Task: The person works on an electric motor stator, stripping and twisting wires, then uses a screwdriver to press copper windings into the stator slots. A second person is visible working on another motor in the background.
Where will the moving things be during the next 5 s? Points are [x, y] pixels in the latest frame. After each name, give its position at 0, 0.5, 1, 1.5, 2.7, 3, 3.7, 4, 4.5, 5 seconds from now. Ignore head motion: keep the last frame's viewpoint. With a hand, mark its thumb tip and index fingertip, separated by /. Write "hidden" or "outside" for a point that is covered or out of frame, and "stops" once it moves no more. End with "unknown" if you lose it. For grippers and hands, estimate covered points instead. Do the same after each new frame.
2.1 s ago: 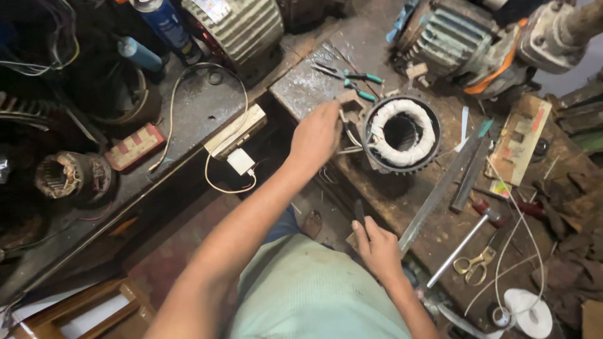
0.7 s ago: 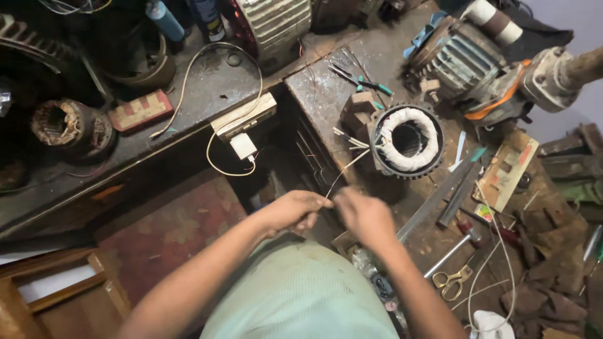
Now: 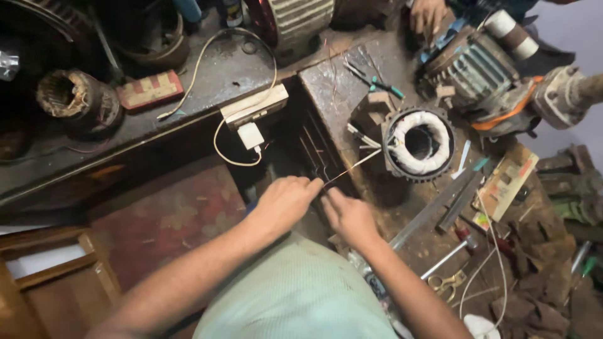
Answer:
flat dark scraping blade: [323, 191] [368, 164] [353, 166] [342, 182] [348, 169] [350, 165] [387, 158] [341, 177] [384, 158] [350, 166]
white-sleeved copper lead wires: [360, 162] [359, 152] [363, 157] [361, 159] [355, 149] [360, 158] [365, 151] [359, 160] [355, 150] [359, 158]
left hand: [305, 196]/[311, 189] [312, 199]/[323, 188] [306, 197]/[315, 183] [319, 202]/[321, 194] [324, 180]/[332, 183] [307, 197]/[318, 182] [318, 180]/[331, 170] [315, 191]/[320, 183] [325, 180]/[331, 175] [313, 193]/[320, 182]
right hand: [340, 186]/[346, 187] [352, 187]/[358, 186] [343, 190]/[348, 188] [344, 190]/[351, 189] [358, 184]/[364, 182] [347, 185]/[356, 186] [373, 177]/[379, 178] [343, 186]/[349, 186] [369, 177]/[374, 178] [337, 187]/[341, 183]

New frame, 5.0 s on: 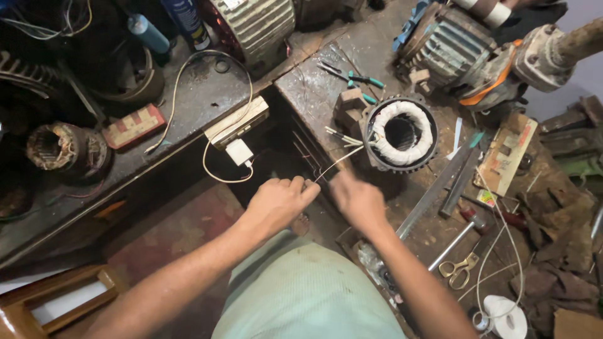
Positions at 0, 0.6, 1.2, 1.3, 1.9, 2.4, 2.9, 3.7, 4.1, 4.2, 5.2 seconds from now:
flat dark scraping blade: [337, 167] [350, 169] [364, 171] [390, 175] [352, 185] [336, 168] [337, 171] [339, 174] [343, 165] [343, 164] [316, 187]
left hand: [303, 200]/[308, 189] [301, 194]/[308, 183] [334, 215]/[328, 206] [341, 195]/[331, 192] [325, 182]/[321, 184] [296, 205]/[299, 200] [314, 197]/[316, 202] [292, 199]/[296, 191] [295, 205]/[300, 193] [296, 201]/[300, 193] [293, 200]/[294, 193]
right hand: [327, 190]/[331, 185] [325, 190]/[333, 186] [357, 185]/[364, 190] [379, 189]/[381, 195] [350, 202]/[356, 199] [331, 188]/[338, 187] [336, 192]/[343, 186] [338, 195]/[348, 196] [331, 196]/[336, 191] [332, 194]/[338, 192] [328, 193]/[335, 188]

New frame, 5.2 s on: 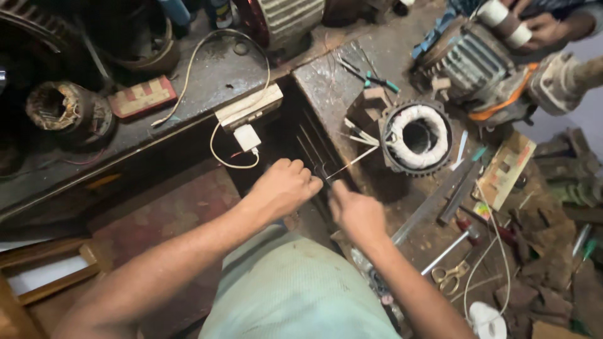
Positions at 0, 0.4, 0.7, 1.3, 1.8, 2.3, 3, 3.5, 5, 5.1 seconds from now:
flat dark scraping blade: [326, 181] [347, 162] [353, 165] [350, 163] [324, 191] [328, 178] [333, 175] [319, 189] [347, 157] [343, 160]
left hand: [304, 191]/[305, 185] [303, 199]/[304, 191] [324, 191]/[325, 192] [296, 209]/[306, 188] [314, 201]/[313, 197] [306, 190]/[310, 187] [305, 193]/[315, 184] [318, 197]/[318, 193] [305, 193]/[311, 184] [308, 198]/[308, 190]
right hand: [338, 188]/[345, 184] [335, 187]/[340, 185] [350, 184]/[358, 181] [338, 185]/[344, 182] [330, 198]/[338, 195] [339, 188]/[346, 185] [339, 181]/[349, 185] [326, 194]/[334, 193] [332, 182]/[337, 181] [329, 185]/[335, 184]

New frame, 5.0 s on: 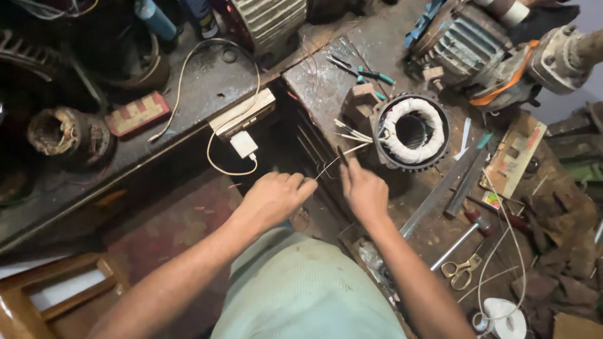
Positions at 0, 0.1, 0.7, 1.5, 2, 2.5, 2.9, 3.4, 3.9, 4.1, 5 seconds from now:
flat dark scraping blade: [342, 156] [339, 160] [315, 184] [402, 196] hidden hidden hidden hidden hidden hidden hidden
green-handled long-nose pliers: [360, 73] [360, 73] [360, 73] [360, 73] [360, 73] [360, 73] [360, 73] [365, 82] [370, 121] [337, 202] [307, 170]
white-sleeved copper lead wires: [351, 150] [349, 154] [347, 157] [357, 141] [342, 143] [345, 140] [328, 144] [319, 147] [326, 135] [337, 129] [336, 132]
left hand: [301, 196]/[305, 187] [304, 201]/[304, 193] [296, 194]/[302, 185] [330, 173]/[336, 130] [299, 155]/[300, 147] [298, 154]/[300, 148] [290, 151]/[299, 145] [303, 153]/[313, 143] [290, 146]/[297, 142] [294, 145]/[296, 141] [290, 154]/[291, 152]
right hand: [329, 183]/[334, 181] [327, 186]/[333, 185] [321, 189]/[330, 187] [401, 203]/[409, 200] [442, 221]/[453, 221] [449, 201]/[454, 203] [335, 67]/[340, 60] [343, 58]/[346, 66] [389, 105]/[385, 75] [317, 202]/[329, 178] [289, 179]/[295, 171]

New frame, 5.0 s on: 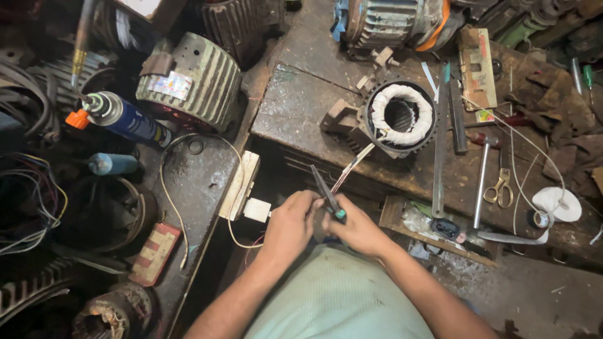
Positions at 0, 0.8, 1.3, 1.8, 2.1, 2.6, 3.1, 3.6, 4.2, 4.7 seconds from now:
motor stator with white-wrapped windings: [400, 116] [400, 116] [400, 116] [400, 116] [400, 116] [392, 120] [384, 91] [391, 94] stops
green-handled long-nose pliers: [331, 200] [323, 201] [450, 188] [479, 169] [451, 160] stops
white-sleeved copper lead wires: [351, 168] [334, 59] stops
left hand: [317, 205]/[316, 202] [285, 178]/[289, 170] [311, 151]/[315, 142] [480, 145]/[483, 139] [408, 137]/[404, 115] [348, 116]/[307, 117] [371, 41]/[353, 30] [330, 82]/[323, 83] [298, 122]/[313, 128] [304, 139]/[309, 139]
right hand: [324, 220]/[322, 208] [325, 218]/[326, 200] [448, 200]/[459, 176] [464, 169]/[448, 148] [466, 122]/[466, 117] [401, 97]/[391, 82] [410, 104]/[421, 83] [421, 115]/[427, 100] [442, 160]/[428, 153] [455, 126]/[415, 113]

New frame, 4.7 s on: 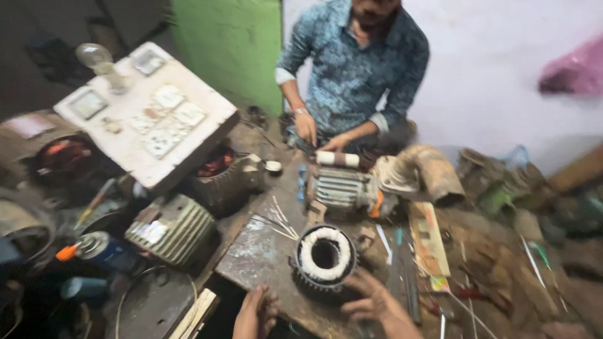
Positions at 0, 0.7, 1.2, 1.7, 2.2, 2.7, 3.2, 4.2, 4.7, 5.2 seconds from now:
green-handled long-nose pliers: [400, 329] [400, 329] [400, 329] [400, 329] [400, 329] [400, 329] [400, 329] outside stops
long steel ruler: [411, 278] [411, 278] [411, 278] [411, 278] [411, 278] [411, 278] [411, 278] [418, 315] [410, 322] [410, 322]
left hand: [259, 284]/[268, 283] [232, 324]/[233, 327] [227, 309]/[233, 306] [220, 302]/[216, 285] [199, 313]/[198, 302] [245, 326]/[244, 317] outside outside outside [250, 330]/[254, 324]
right hand: [383, 294]/[360, 274] [315, 270]/[312, 262] [342, 294]/[340, 286] outside/[340, 332] outside outside outside/[357, 314] outside/[399, 327] [360, 338]/[367, 336] [360, 333]/outside

